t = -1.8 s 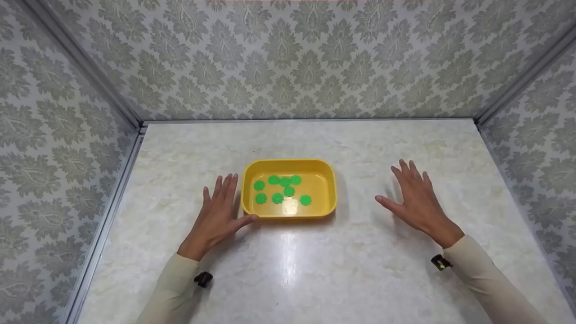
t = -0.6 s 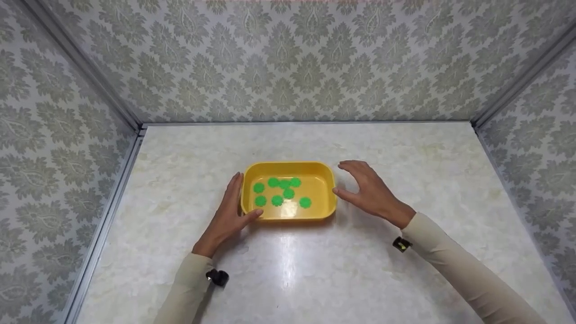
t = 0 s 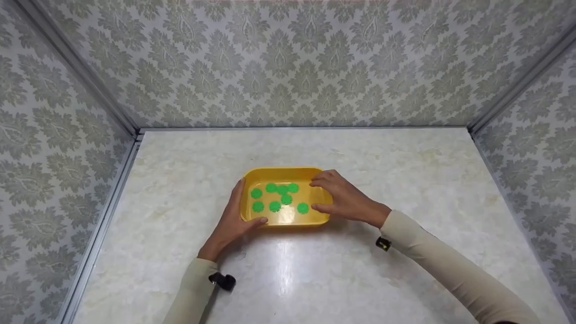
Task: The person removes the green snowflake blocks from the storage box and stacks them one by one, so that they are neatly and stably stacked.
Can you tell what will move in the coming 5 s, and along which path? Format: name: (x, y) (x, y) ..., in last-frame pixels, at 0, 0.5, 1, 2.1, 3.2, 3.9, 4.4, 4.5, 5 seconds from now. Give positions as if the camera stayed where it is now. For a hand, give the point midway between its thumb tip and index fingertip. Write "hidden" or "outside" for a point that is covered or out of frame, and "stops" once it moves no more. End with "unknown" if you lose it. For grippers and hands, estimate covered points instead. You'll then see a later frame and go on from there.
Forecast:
green snowflake block: (303, 208) (303, 208) (303, 208) (300, 208) (317, 201) (331, 201) (340, 202) (342, 202) (349, 203)
right hand: (306, 195) (302, 205) (302, 207) (297, 205) (311, 202) (325, 202) (335, 203) (337, 203) (343, 204)

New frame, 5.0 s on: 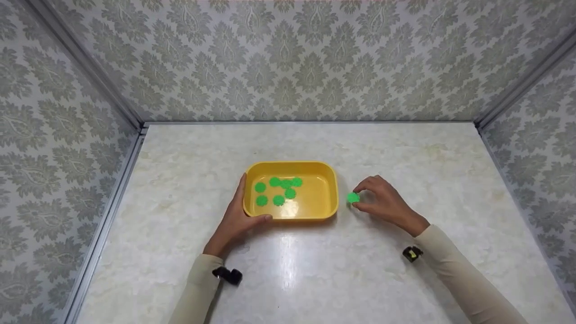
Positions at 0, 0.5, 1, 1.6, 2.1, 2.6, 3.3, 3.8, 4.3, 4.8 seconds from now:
right hand: (347, 199) (353, 199) (354, 199) (354, 198) (347, 186) (333, 181) (313, 181) (297, 185) (288, 191) (285, 196)

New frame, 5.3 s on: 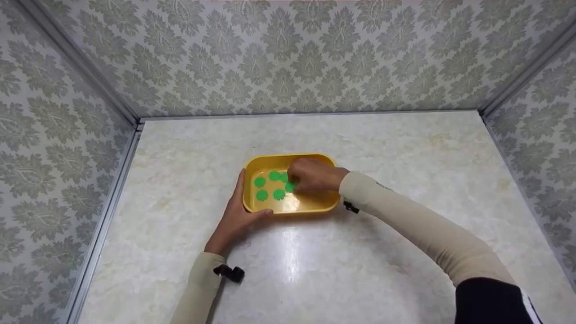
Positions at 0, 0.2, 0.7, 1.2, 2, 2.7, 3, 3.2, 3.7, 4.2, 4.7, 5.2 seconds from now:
green snowflake block: (290, 187) (290, 187) (289, 189) (291, 184) (306, 180) (327, 179) (340, 179) (348, 180) (360, 185) (363, 188) stops
right hand: (291, 187) (290, 187) (289, 188) (288, 185) (302, 182) (324, 181) (336, 182) (344, 183) (354, 187) stops

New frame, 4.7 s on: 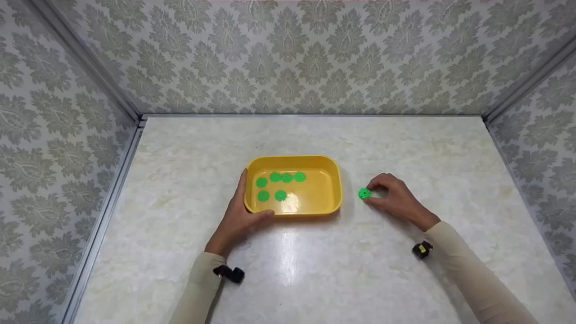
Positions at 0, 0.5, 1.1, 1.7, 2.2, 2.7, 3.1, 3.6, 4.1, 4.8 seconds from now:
right hand: (359, 194) (358, 194) (359, 194) (359, 194) (356, 185) (347, 177) (335, 173) (317, 173) (304, 174) (296, 177)

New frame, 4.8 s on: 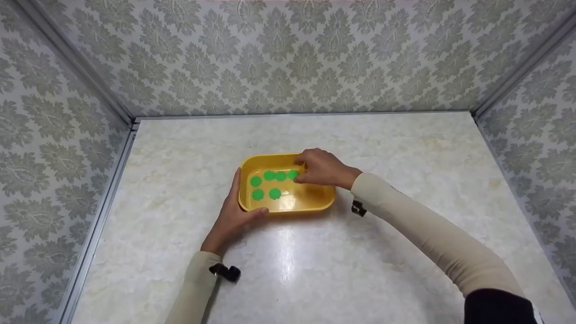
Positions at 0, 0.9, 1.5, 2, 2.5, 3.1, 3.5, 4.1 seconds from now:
green snowflake block: (292, 175) (293, 175) (291, 179) (290, 180) (297, 180) (304, 184) (307, 185) (322, 184)
right hand: (290, 175) (294, 179) (288, 179) (286, 180) (292, 182) (299, 185) (303, 186) (317, 187)

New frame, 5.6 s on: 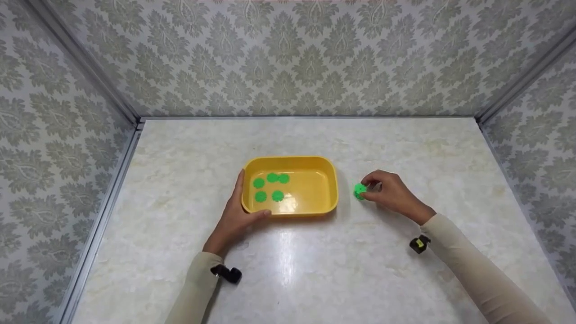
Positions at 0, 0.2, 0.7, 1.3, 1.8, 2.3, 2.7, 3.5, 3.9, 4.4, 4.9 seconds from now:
right hand: (354, 189) (355, 191) (354, 192) (354, 193) (355, 189) (341, 181) (319, 180) (295, 181) (287, 183) (276, 183) (268, 184)

